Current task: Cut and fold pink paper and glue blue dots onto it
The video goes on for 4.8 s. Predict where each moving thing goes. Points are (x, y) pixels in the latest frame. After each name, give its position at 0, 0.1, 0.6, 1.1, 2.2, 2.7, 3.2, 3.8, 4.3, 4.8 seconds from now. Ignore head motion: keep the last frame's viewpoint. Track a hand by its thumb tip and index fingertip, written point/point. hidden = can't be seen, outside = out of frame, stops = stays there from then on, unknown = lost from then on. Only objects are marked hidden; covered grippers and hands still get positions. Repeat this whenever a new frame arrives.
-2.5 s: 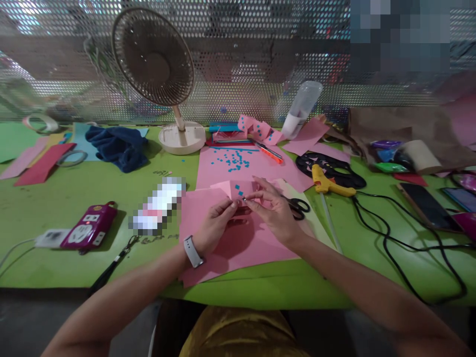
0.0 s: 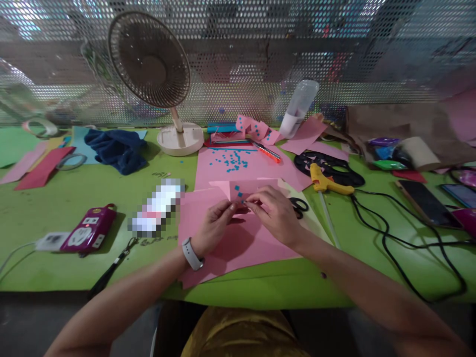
folded pink paper strip with blue dots: (244, 189) (244, 189) (245, 190) (245, 189) (245, 187) (243, 187) (242, 180) (218, 189) stops
left hand: (240, 204)/(246, 205) (240, 204)/(246, 205) (240, 205)/(247, 205) (241, 207)/(248, 204) (232, 202)/(236, 201) (231, 199)/(230, 202) (217, 195)/(223, 190) (230, 197)/(225, 200) (233, 196)/(226, 202) (237, 199)/(229, 202)
right hand: (248, 202)/(246, 205) (248, 202)/(246, 205) (248, 201)/(247, 204) (249, 201)/(248, 204) (246, 199)/(247, 205) (239, 209)/(237, 218) (258, 188)/(261, 193) (237, 206)/(239, 209) (377, 153)/(373, 151) (343, 193)/(338, 177)

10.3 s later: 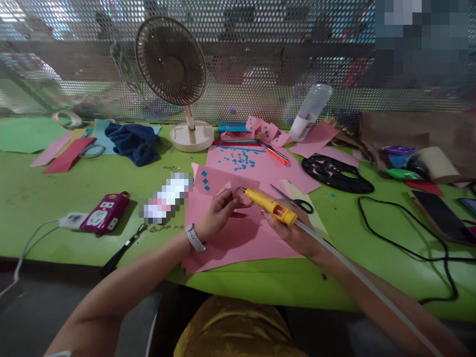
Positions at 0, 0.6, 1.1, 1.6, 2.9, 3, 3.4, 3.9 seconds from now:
yellow hot glue gun: (272, 206) (275, 207) (273, 208) (273, 207) hidden hidden hidden (331, 168)
left hand: (243, 199)/(241, 201) (242, 197)/(238, 201) (241, 197)/(241, 200) (241, 197)/(242, 198) (241, 196)/(235, 199) (241, 196)/(233, 200) (240, 196)/(231, 200) (237, 192)/(227, 197)

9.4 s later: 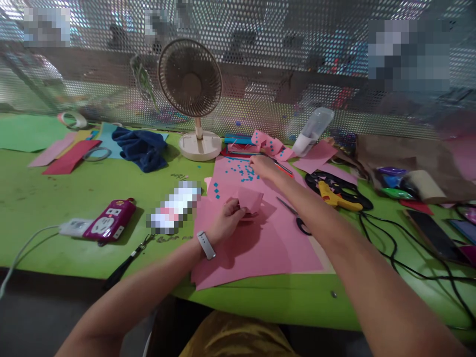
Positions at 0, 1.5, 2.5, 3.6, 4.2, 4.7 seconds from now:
left hand: (253, 208)/(244, 210) (256, 209)/(251, 199) (256, 211)/(252, 202) (257, 211)/(254, 196) stops
right hand: (251, 167)/(247, 168) (253, 195)/(253, 196) (257, 192)/(256, 194) (254, 192)/(253, 192) stops

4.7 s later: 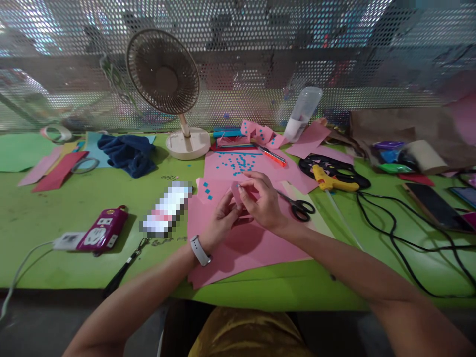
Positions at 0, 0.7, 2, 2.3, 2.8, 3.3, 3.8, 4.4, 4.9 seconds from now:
left hand: (245, 205)/(242, 187) (244, 207)/(241, 185) (228, 193)/(227, 194) (228, 191)/(228, 192) (236, 196)/(233, 195) stops
right hand: (242, 189)/(240, 188) (241, 185)/(245, 183) (236, 192)/(235, 189) (236, 192)/(234, 189) (250, 170)/(249, 168) (245, 164)/(243, 165) (234, 165)/(233, 165) (235, 165)/(234, 165) (237, 161)/(235, 163)

